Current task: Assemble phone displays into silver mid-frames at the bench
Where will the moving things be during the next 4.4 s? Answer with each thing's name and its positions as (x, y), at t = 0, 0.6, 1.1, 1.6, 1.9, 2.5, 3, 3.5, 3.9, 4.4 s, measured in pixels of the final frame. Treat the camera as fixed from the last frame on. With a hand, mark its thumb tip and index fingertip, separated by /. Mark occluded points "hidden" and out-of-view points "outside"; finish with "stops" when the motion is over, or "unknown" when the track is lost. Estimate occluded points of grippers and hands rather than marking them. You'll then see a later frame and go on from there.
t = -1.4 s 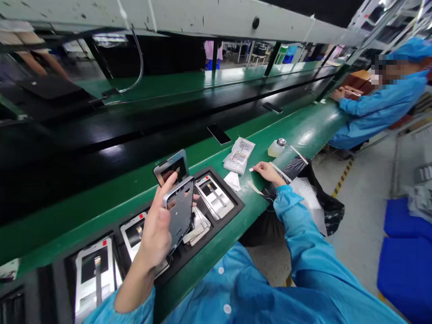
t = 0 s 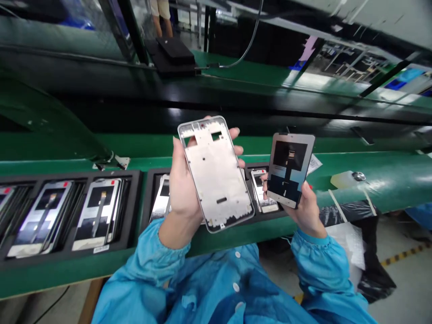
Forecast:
silver phone mid-frame: (215, 174) (208, 165) (218, 162) (226, 165) (241, 180) (239, 171) (254, 201) (260, 204) (247, 192) (224, 172)
black phone display: (289, 169) (291, 173) (259, 184) (261, 177) (247, 171) (244, 166) (250, 200) (257, 206) (242, 191) (220, 171)
left hand: (175, 132)/(218, 119) (164, 127)/(196, 109) (191, 127)/(203, 106) (215, 157)/(207, 121) (247, 187)/(233, 143) (253, 186)/(241, 146) (243, 160)/(266, 170) (265, 170)/(271, 173) (233, 137)/(241, 149) (187, 123)/(205, 131)
right hand: (302, 181)/(270, 178) (283, 221)/(274, 180) (262, 223)/(259, 181) (258, 219)/(259, 172) (243, 210)/(249, 159) (240, 210)/(247, 169) (280, 163)/(242, 178) (264, 166)/(251, 186) (271, 163)/(243, 179) (245, 192)/(248, 217)

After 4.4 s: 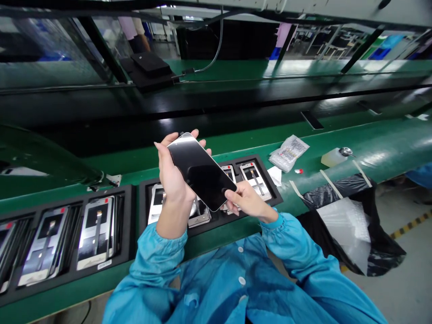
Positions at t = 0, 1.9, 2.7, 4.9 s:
black phone display: (201, 172) (217, 133) (277, 121) (277, 121)
bubble-wrapped packet: (289, 153) (298, 145) (293, 147) (267, 166)
left hand: (154, 133)/(178, 136) (227, 110)/(221, 108) (384, 323)/(390, 288) (273, 161)/(266, 154)
right hand: (222, 187)/(235, 210) (296, 144)/(307, 132) (285, 146)/(293, 145) (296, 172)/(271, 153)

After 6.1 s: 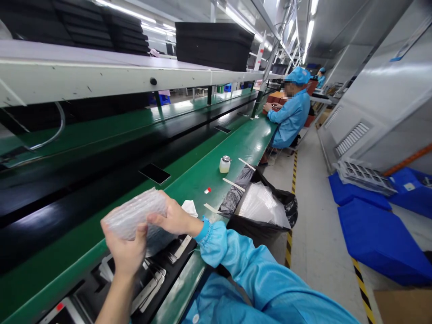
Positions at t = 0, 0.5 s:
bubble-wrapped packet: (140, 221) (164, 197)
left hand: (152, 214)/(129, 204) (157, 221)/(147, 218)
right hand: (134, 219)/(144, 201) (160, 182)/(166, 179)

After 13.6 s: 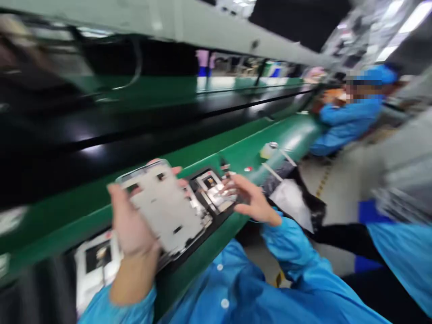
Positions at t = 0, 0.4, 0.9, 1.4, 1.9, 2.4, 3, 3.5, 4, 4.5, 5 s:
silver phone mid-frame: (162, 205) (156, 229) (150, 243) (141, 206) (137, 204) (128, 212) (154, 209) (154, 209) (169, 202) (165, 201) (190, 230)
black phone display: (228, 178) (231, 182) (231, 185) (203, 193) (194, 199) (191, 198) (178, 191) (171, 190) (173, 195) (165, 201) (190, 230)
left hand: (105, 189)/(161, 168) (101, 192)/(166, 175) (78, 197)/(152, 170) (45, 191)/(92, 154) (45, 188)/(90, 153) (67, 212)/(101, 170) (144, 215)/(132, 174) (163, 218)/(147, 177) (169, 212)/(153, 174) (129, 183)/(145, 166) (167, 196)/(199, 192)
right hand: (228, 215)/(217, 179) (236, 218)/(224, 187) (237, 219)/(223, 190) (224, 232)/(206, 193) (209, 232)/(192, 196) (200, 231)/(185, 197) (192, 230)/(179, 187) (187, 234)/(174, 192) (185, 231)/(175, 197) (173, 221)/(169, 189) (199, 184)/(177, 202)

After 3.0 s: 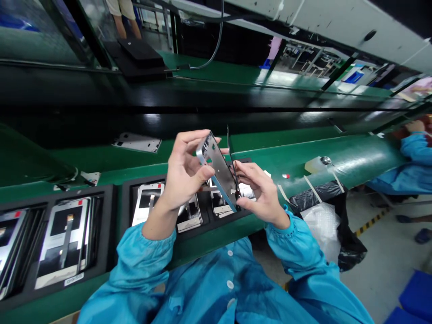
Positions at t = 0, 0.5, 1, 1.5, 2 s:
silver phone mid-frame: (219, 172) (218, 172) (223, 173) (217, 170) (237, 204)
black phone display: (232, 167) (225, 163) (228, 167) (217, 170) (237, 204)
left hand: (215, 173)/(208, 136) (224, 183)/(220, 143) (228, 181)/(223, 143) (202, 143)/(212, 134) (234, 166)/(253, 174)
right hand: (235, 205)/(232, 163) (228, 206)/(226, 166) (225, 203)/(224, 171) (216, 190)/(218, 162) (262, 166)/(225, 176)

